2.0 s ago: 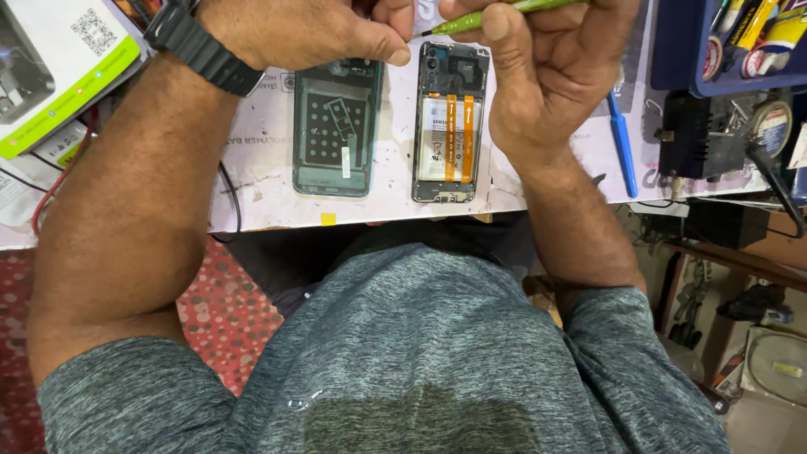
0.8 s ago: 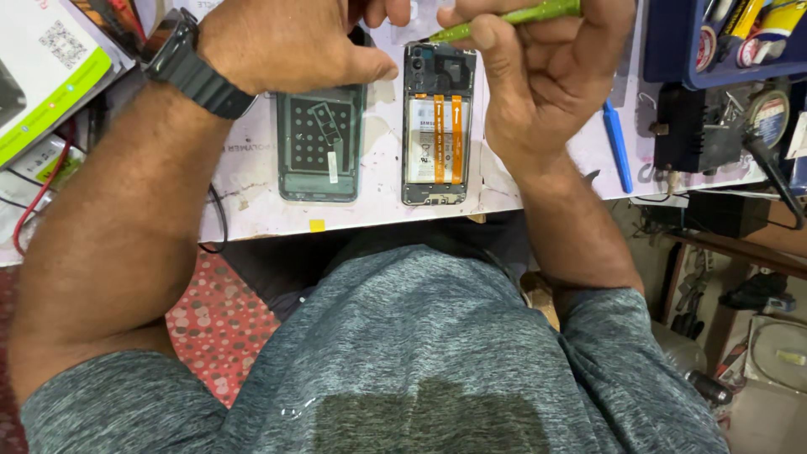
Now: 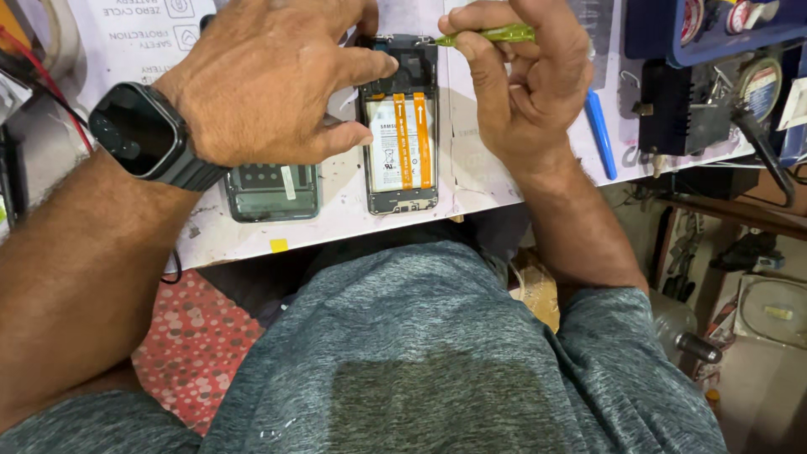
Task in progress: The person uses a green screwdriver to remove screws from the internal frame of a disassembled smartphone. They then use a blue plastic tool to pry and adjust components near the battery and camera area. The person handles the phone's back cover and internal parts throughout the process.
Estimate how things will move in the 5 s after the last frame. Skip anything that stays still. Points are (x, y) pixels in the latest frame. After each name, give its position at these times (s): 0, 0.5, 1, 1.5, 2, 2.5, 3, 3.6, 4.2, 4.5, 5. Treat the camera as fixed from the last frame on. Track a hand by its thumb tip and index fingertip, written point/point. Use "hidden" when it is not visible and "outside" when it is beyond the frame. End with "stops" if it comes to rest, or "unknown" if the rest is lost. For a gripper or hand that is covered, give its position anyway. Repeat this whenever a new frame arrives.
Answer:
green precision screwdriver: (489, 35) (474, 46) (465, 33) (464, 32) (460, 31) (468, 27) (485, 32) (485, 24) hidden hidden hidden
left hand: (361, 138)/(385, 71) (361, 136)/(387, 66) (349, 133)/(380, 69) (352, 137)/(385, 70) (351, 134)/(383, 67) (354, 133)/(387, 68) (352, 135)/(392, 68) (349, 141)/(384, 78) (345, 137)/(383, 79) (329, 125)/(368, 56) (353, 167)/(396, 102)
right hand: (465, 39)/outside (432, 57)/outside (447, 21)/outside (463, 14)/outside (428, 36)/(448, 5) (463, 18)/outside (470, 27)/outside (457, 22)/outside (489, 132)/(498, 105) (483, 143)/(487, 120) (502, 140)/(499, 117)

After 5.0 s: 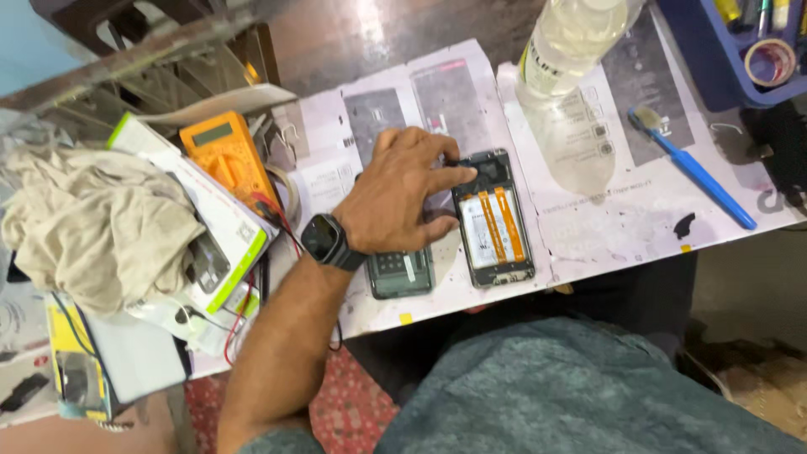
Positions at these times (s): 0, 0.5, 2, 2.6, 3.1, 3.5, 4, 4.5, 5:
green precision screwdriver: hidden hidden (417, 185) (399, 202) (511, 127) (511, 119) (514, 109) (516, 108) (488, 118)
left hand: (448, 226)/(468, 176) (436, 213)/(458, 162) (340, 60)/(340, 49) (353, 68)/(351, 68) (440, 178)/(443, 161) (450, 172)/(460, 146) (452, 161)/(458, 145) (452, 152)/(451, 146) (421, 116)/(422, 111)
right hand: (578, 186)/(570, 169) (624, 155)/(602, 138) (419, 192)/(412, 160) (402, 208)/(390, 178) (520, 128)/(543, 82) (521, 119)/(548, 73) (518, 106)/(545, 61) (527, 108)/(556, 69) (493, 119)/(511, 81)

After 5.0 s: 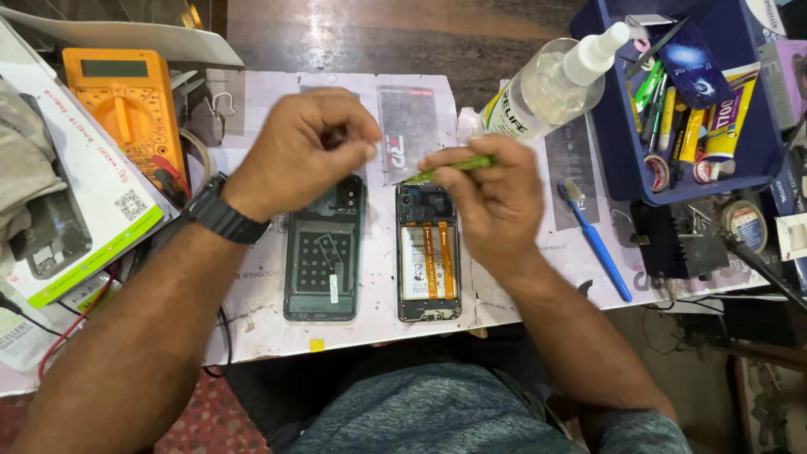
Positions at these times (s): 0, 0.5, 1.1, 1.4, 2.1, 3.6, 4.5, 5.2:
green precision screwdriver: (444, 172) (428, 160) (446, 169) (449, 169) (456, 167) (501, 155) (479, 158) (483, 162)
left hand: (371, 150)/(373, 146) (355, 130)/(360, 126) (387, 198)/(390, 182) (390, 197)/(381, 184) (394, 194)/(377, 183) (385, 226)/(415, 184) (383, 224)/(408, 186) (383, 232)/(409, 191)
right hand: (446, 173)/(474, 142) (424, 159)/(447, 131) (448, 176)/(479, 142) (453, 176)/(487, 143) (456, 172)/(490, 141) (493, 161)/(526, 128) (473, 159)/(491, 127) (471, 164)/(484, 126)

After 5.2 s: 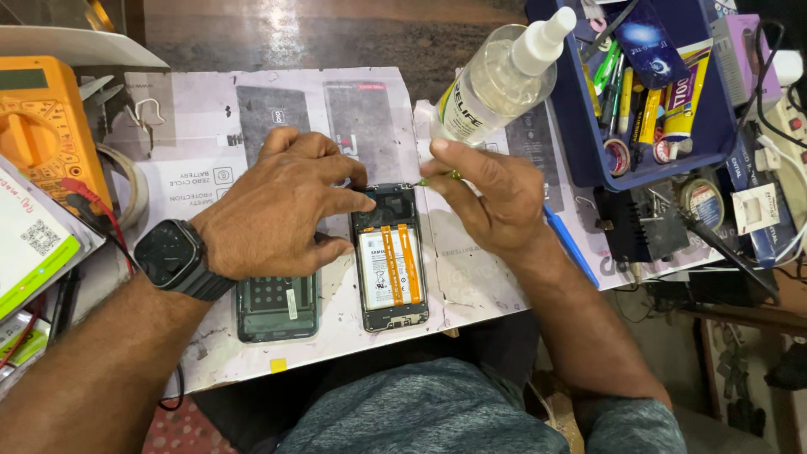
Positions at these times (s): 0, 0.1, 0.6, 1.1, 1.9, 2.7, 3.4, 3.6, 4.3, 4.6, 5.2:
green precision screwdriver: (441, 177) (442, 176) (445, 175) (446, 174) (442, 168) (439, 170) (399, 203) (306, 246) (282, 265) (361, 232) (435, 162)
left hand: (346, 253)/(369, 207) (346, 254)/(368, 208) (347, 253)/(368, 208) (346, 254)/(369, 206) (345, 253)/(371, 206) (343, 253)/(368, 205) (268, 111)/(279, 96) (244, 90)/(232, 96) (274, 97)/(267, 106) (314, 162)/(323, 161) (354, 213)/(363, 193)
right hand: (431, 177)/(438, 141) (435, 179)/(439, 138) (431, 182)/(443, 140) (435, 174)/(443, 139) (430, 172)/(436, 134) (421, 173)/(428, 140) (397, 202)/(400, 165) (311, 247)/(299, 216) (277, 267)/(268, 239) (367, 230)/(372, 199) (448, 156)/(473, 115)

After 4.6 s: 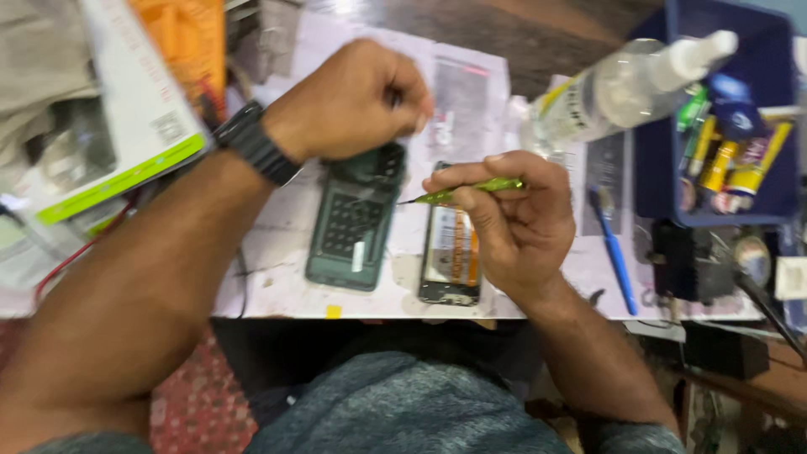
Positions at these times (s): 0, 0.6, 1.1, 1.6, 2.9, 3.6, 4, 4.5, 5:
green precision screwdriver: (464, 192) (546, 146) (556, 146) (545, 157) (539, 156) (568, 185) (561, 191) (555, 190) (548, 189)
left hand: (414, 117)/(421, 119) (445, 176)/(456, 160) (450, 167)/(446, 155) (454, 168)/(432, 152) (454, 172)/(433, 157) (422, 183)/(445, 162) stops
right hand: (466, 192)/(491, 160) (564, 142)/(597, 111) (576, 143)/(610, 118) (550, 160)/(596, 134) (543, 158)/(589, 129) (564, 186)/(612, 165) (551, 196)/(598, 169) (544, 195)/(587, 164) (526, 191)/(569, 163)

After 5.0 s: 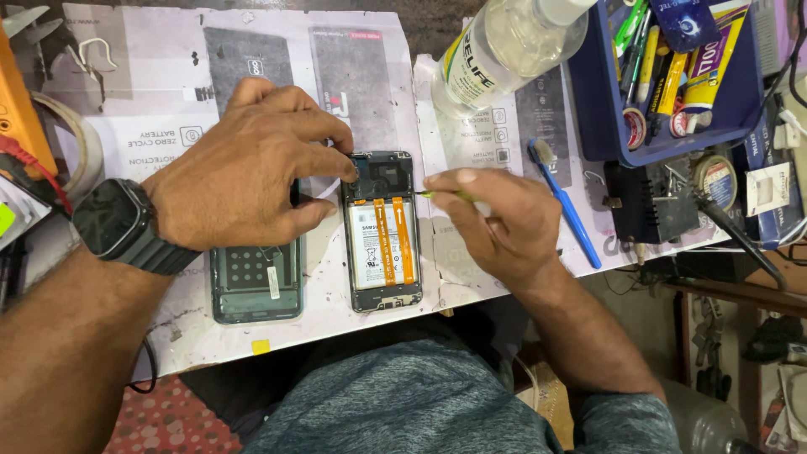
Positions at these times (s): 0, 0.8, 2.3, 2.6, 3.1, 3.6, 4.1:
right hand: (437, 198)/(465, 168) (446, 197)/(443, 162) (440, 194)/(451, 163) (441, 183)/(450, 147) (427, 191)/(442, 153) (437, 180)/(453, 142) (434, 186)/(450, 146)

